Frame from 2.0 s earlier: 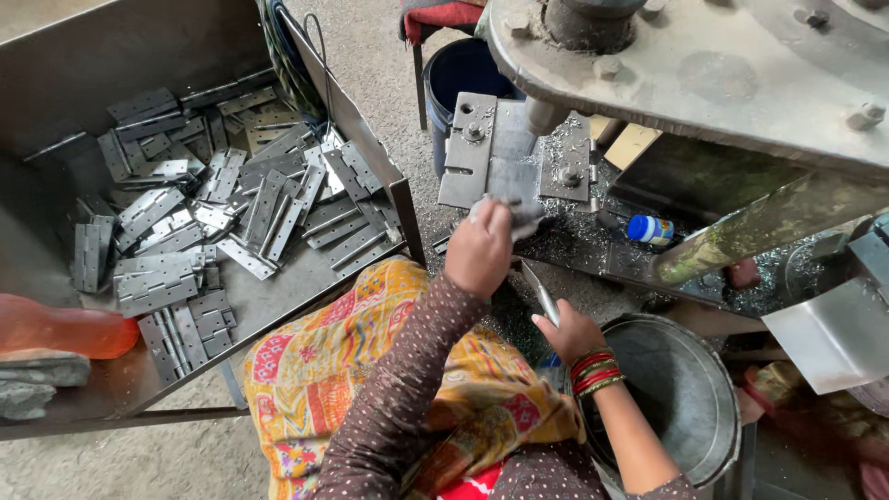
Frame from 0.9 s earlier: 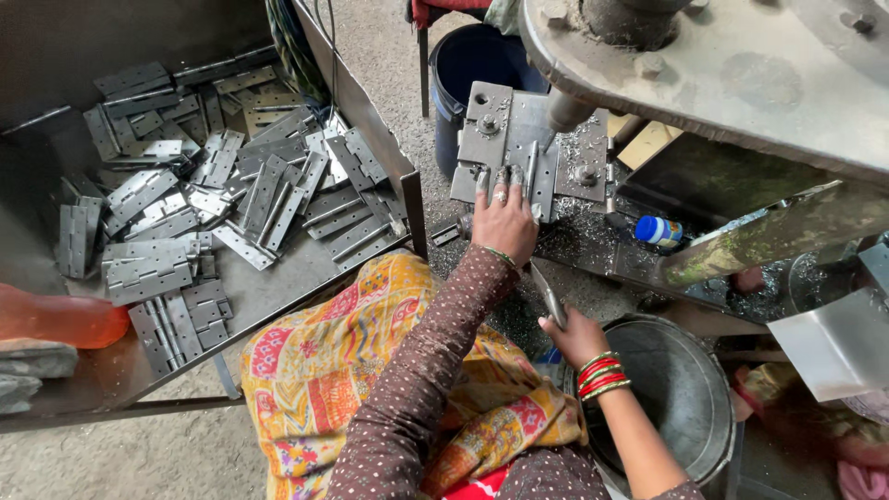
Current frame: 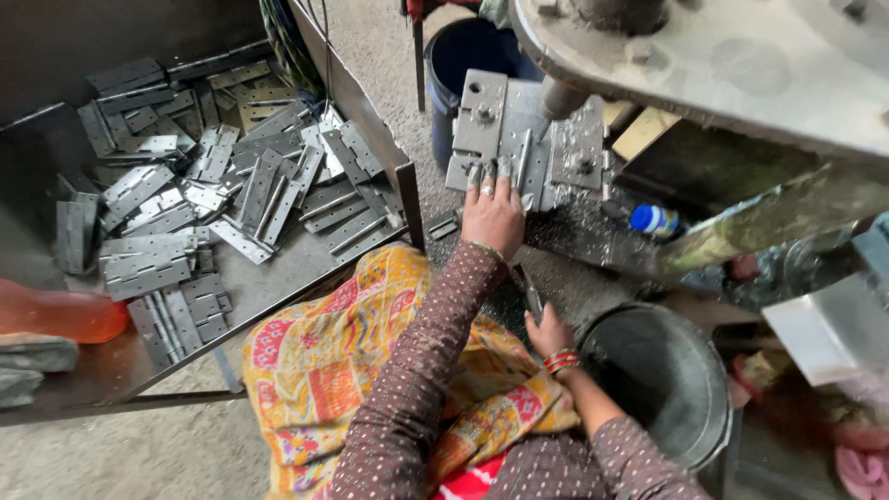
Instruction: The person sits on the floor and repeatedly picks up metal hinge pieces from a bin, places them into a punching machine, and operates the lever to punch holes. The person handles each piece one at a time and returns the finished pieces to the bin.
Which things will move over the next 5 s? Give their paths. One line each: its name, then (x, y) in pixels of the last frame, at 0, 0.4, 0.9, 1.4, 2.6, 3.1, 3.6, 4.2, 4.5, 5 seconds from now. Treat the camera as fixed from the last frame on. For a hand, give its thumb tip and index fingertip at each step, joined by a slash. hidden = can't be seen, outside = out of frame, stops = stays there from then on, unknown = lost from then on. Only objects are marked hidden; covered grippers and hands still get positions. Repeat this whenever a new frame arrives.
metal lever handle: (531, 294) (537, 291) (539, 301) (529, 296) (550, 269) (553, 266) (548, 286) stops
steel butt hinge: (521, 164) (517, 152) (523, 147) (527, 126) (523, 117) stops
steel butt hinge: (268, 201) (268, 201) (268, 201) (268, 201) (268, 201) (265, 195) (325, 175) (487, 181) (491, 185) (493, 189)
left hand: (510, 206)/(504, 192) (511, 192)/(504, 178) (513, 192)/(508, 178) (516, 175)/(512, 172) (281, 230)/(260, 214) (271, 230)/(261, 224) (320, 207)/(311, 187) (474, 233)/(485, 205) (475, 223)/(487, 197) (481, 232)/(506, 200)
right hand: (523, 313)/(539, 314) (534, 321)/(554, 330) (537, 323)/(551, 326) (524, 315)/(541, 317) (543, 299)/(557, 304) (548, 297)/(560, 303) (540, 313)/(558, 316) stops

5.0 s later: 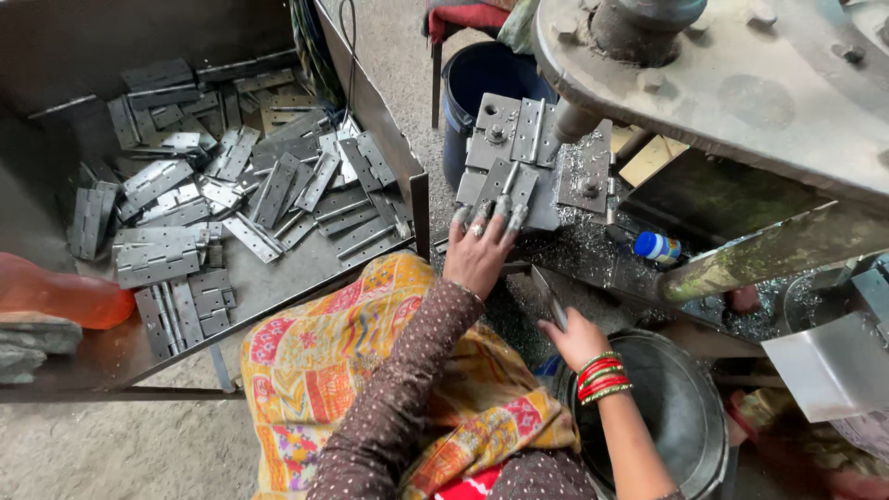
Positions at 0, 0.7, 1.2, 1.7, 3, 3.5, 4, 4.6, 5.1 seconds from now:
steel butt hinge: (506, 190) (513, 180) (507, 191) (518, 281) (476, 270) (486, 286) (496, 315) (504, 314) (526, 189)
left hand: (491, 232)/(517, 202) (483, 232)/(516, 202) (496, 221)/(508, 199) (485, 270)/(486, 234) (485, 282)/(465, 251) (487, 305)/(484, 268) (482, 320)/(492, 290) (481, 327)/(499, 292) (526, 235)/(539, 210)
right hand: (540, 319)/(564, 320) (542, 317)/(564, 319) (539, 317)/(563, 317) (542, 297)/(550, 282) (502, 291)/(513, 291) (502, 329)/(498, 302) (506, 346)/(493, 318) (535, 323)/(523, 303) (556, 315)/(582, 283)

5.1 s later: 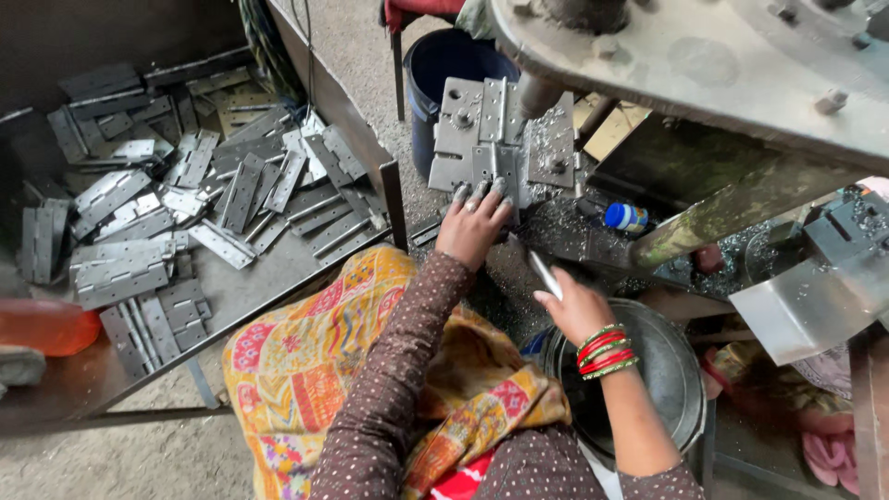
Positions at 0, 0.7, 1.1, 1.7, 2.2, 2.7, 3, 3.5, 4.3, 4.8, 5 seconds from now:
metal lever handle: (543, 275) (530, 275) (517, 293) (518, 291) (514, 291) (519, 290) (520, 288) (530, 283) (525, 277) (517, 291) (521, 292)
steel butt hinge: (496, 178) (502, 169) (505, 169) (504, 150) (505, 130) (506, 117) (506, 118) (515, 220) (504, 178) (507, 166) (505, 165)
left hand: (501, 222)/(511, 197) (510, 198)/(494, 193) (496, 207)/(491, 193) (496, 186)/(491, 182) (500, 171)/(495, 167) (495, 147)/(494, 146) (494, 149)/(494, 148) (505, 232)/(508, 219) (503, 208)/(492, 193) (499, 201)/(491, 188) (497, 196)/(491, 181)
right hand: (536, 297)/(558, 265) (529, 307)/(548, 297) (516, 317)/(530, 314) (514, 314)/(530, 315) (510, 313)/(527, 316) (515, 314)/(529, 318) (518, 314)/(535, 318) (523, 303)/(543, 295) (524, 309)/(547, 304) (511, 313)/(526, 313) (520, 315)/(537, 313)

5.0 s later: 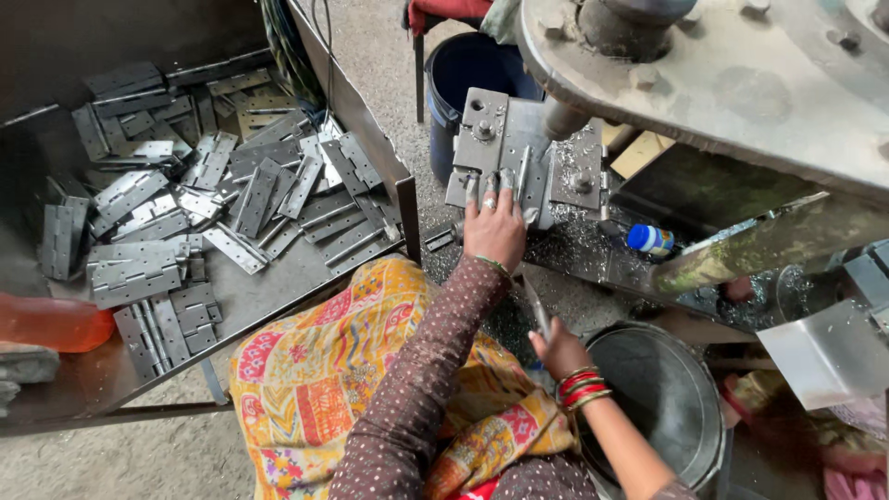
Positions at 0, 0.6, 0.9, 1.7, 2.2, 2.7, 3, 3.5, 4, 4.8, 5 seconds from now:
metal lever handle: (535, 306) (535, 307) (524, 306) (526, 307) (544, 285) (555, 275) (555, 274) (544, 272) (545, 282) (555, 286) (555, 288)
steel butt hinge: (524, 174) (522, 161) (523, 140) (525, 120) (535, 114) stops
steel butt hinge: (261, 197) (261, 197) (261, 197) (261, 197) (261, 197) (255, 191) (263, 190) (223, 223) (493, 215) (539, 202) (539, 195)
left hand: (514, 208)/(508, 191) (511, 200)/(508, 187) (518, 181)/(513, 176) (512, 178)/(513, 173) (290, 230)/(263, 207) (264, 220)/(254, 208) (275, 221)/(257, 209) (245, 212)/(223, 209) (465, 223)/(461, 210) (533, 246)/(509, 219) (533, 233)/(528, 213)
right hand: (533, 327)/(550, 326) (532, 331)/(550, 329) (522, 326)/(539, 326) (521, 325)/(536, 323) (540, 312)/(555, 316) (555, 305)/(569, 307) (553, 302)/(567, 306) (542, 302)/(557, 303) (539, 309)/(563, 306) (548, 315)/(573, 312) (549, 318)/(574, 315)

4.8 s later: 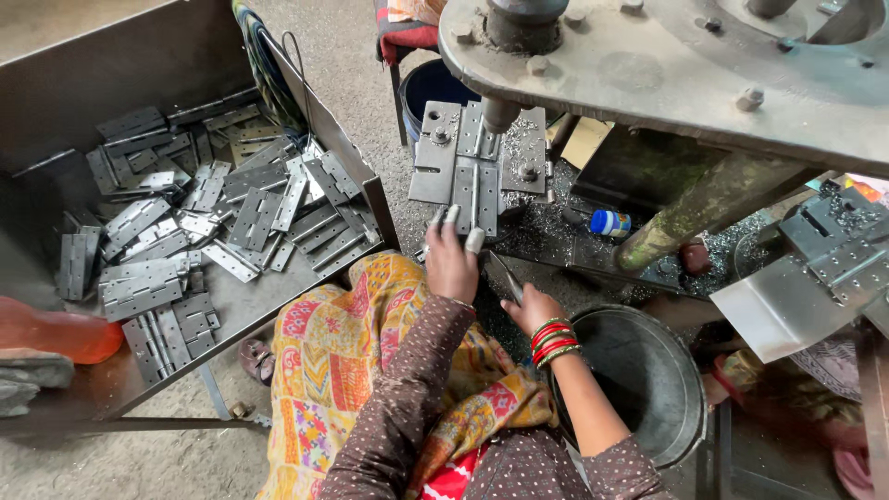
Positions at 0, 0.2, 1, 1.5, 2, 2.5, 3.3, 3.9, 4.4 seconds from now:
metal lever handle: (508, 278) (508, 280) (508, 296) (497, 297) (498, 298) (498, 303) (500, 301) (506, 283) (506, 283)
steel butt hinge: (475, 196) (478, 192) (473, 173) (467, 155) (474, 147) (471, 148) (475, 127) (470, 204) (448, 173)
left hand: (473, 235)/(451, 213) (476, 226)/(471, 209) (465, 207)/(464, 191) (465, 199)/(462, 190) (470, 187)/(469, 178) (467, 191)/(466, 184) (465, 172)/(466, 169) (472, 236)/(475, 224) (482, 198)/(482, 182)
right hand: (504, 305)/(528, 302) (505, 308)/(530, 305) (507, 319)/(525, 318) (494, 317)/(508, 310) (492, 321)/(506, 325) (496, 325)/(511, 328) (492, 318)/(508, 319) (534, 280)/(543, 274) (528, 283)/(542, 275)

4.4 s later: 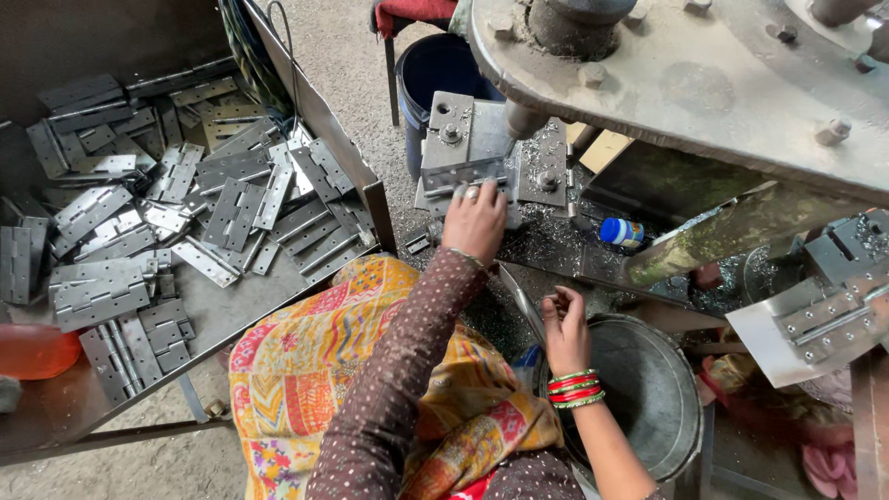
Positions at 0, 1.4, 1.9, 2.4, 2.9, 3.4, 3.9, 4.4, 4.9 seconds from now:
metal lever handle: (521, 299) (508, 311) (515, 297) (507, 311) (501, 309) (506, 315) (520, 287) (523, 277) (516, 278)
steel butt hinge: (465, 181) (489, 170) (487, 168) (485, 167) (490, 148) (496, 134) (488, 121) stops
left hand: (501, 208)/(502, 190) (483, 207)/(481, 197) (480, 209)/(476, 200) (480, 208)/(477, 201) (481, 204)/(483, 193) (485, 186)/(482, 180) (347, 232)/(335, 205) (242, 234)/(200, 222) (246, 243)/(222, 232)
right hand: (547, 301)/(559, 289) (507, 334)/(523, 338) (511, 329)/(535, 328) (504, 334)/(523, 325) (499, 332)/(515, 328) (503, 333)/(520, 325) (525, 313)/(541, 307) (522, 304)/(533, 298) (517, 303)/(529, 298)

